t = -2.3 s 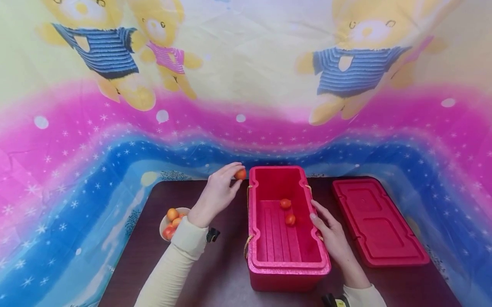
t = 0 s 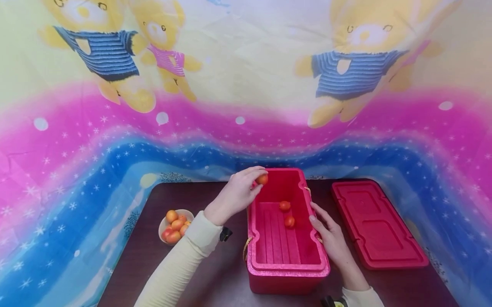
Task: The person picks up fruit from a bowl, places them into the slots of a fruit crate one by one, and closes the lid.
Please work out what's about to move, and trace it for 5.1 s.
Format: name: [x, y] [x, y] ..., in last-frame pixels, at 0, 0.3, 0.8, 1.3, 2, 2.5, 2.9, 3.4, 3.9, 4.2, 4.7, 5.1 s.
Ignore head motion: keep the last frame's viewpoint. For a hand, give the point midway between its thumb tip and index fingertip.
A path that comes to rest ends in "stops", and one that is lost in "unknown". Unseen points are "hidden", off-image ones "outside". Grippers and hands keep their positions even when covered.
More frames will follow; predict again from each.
orange-red cherry tomato: [262, 179] [267, 180] [270, 181] [273, 182] [276, 186] [279, 190] [279, 193] [277, 196] [279, 250] stops
left hand: [268, 182] [272, 182] [277, 182] [281, 184] [282, 188] [283, 191] [283, 194] [282, 198] [281, 200] [277, 198] [241, 191] [210, 198]

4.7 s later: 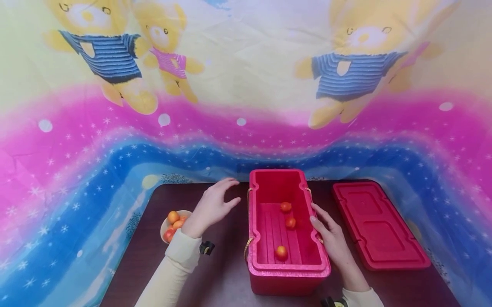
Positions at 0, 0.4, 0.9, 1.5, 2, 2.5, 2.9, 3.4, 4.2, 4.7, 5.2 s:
left hand: [242, 191] [211, 198] [194, 212] [190, 220] [189, 217] [181, 215] [177, 214] [176, 214] [175, 214] [176, 218] [174, 213]

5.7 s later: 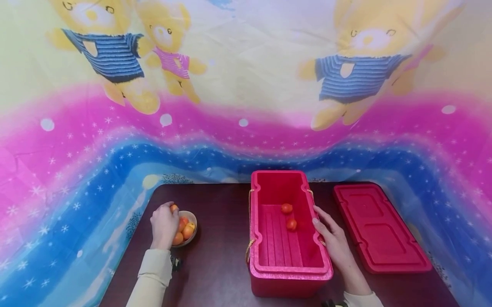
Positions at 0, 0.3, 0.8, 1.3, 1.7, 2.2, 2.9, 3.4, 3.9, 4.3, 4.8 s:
yellow-orange cherry tomato: [174, 209] [176, 206] [181, 202] [189, 198] [194, 196] [199, 193] [209, 187] [215, 183] [222, 181] [228, 180] [235, 181]
left hand: [176, 205] [179, 203] [184, 199] [194, 195] [199, 193] [204, 191] [215, 185] [221, 181] [228, 178] [234, 178] [241, 179]

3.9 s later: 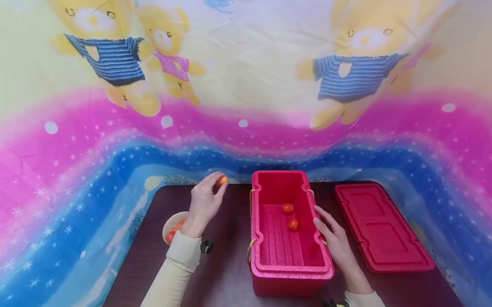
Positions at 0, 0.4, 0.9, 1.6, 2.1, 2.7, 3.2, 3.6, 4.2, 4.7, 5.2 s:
yellow-orange cherry tomato: [222, 181] [229, 181] [235, 181] [242, 181] [248, 181] [253, 181] [259, 180] [261, 179] [268, 177] [272, 177] [274, 179]
left hand: [228, 179] [235, 179] [241, 179] [248, 180] [253, 181] [260, 182] [266, 180] [268, 179] [276, 178] [280, 179] [282, 180]

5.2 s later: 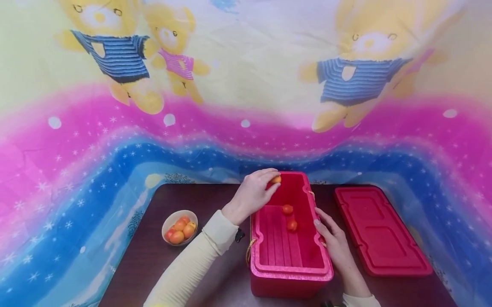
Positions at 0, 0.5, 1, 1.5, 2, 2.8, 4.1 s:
yellow-orange cherry tomato: [275, 179] [278, 180] [279, 181] [281, 182] [284, 184] [267, 206] [267, 206]
left hand: [283, 181] [286, 183] [287, 184] [289, 185] [291, 186] [284, 186] [193, 209]

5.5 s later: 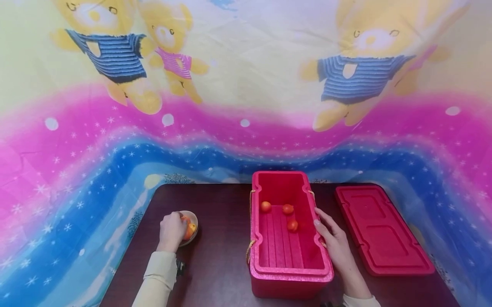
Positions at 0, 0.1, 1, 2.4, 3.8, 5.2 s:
plump orange cherry tomato: [182, 222] [183, 222] [184, 219] [204, 191] [260, 183] [284, 191]
left hand: [185, 219] [185, 218] [190, 218] [213, 190] [269, 184] [294, 195]

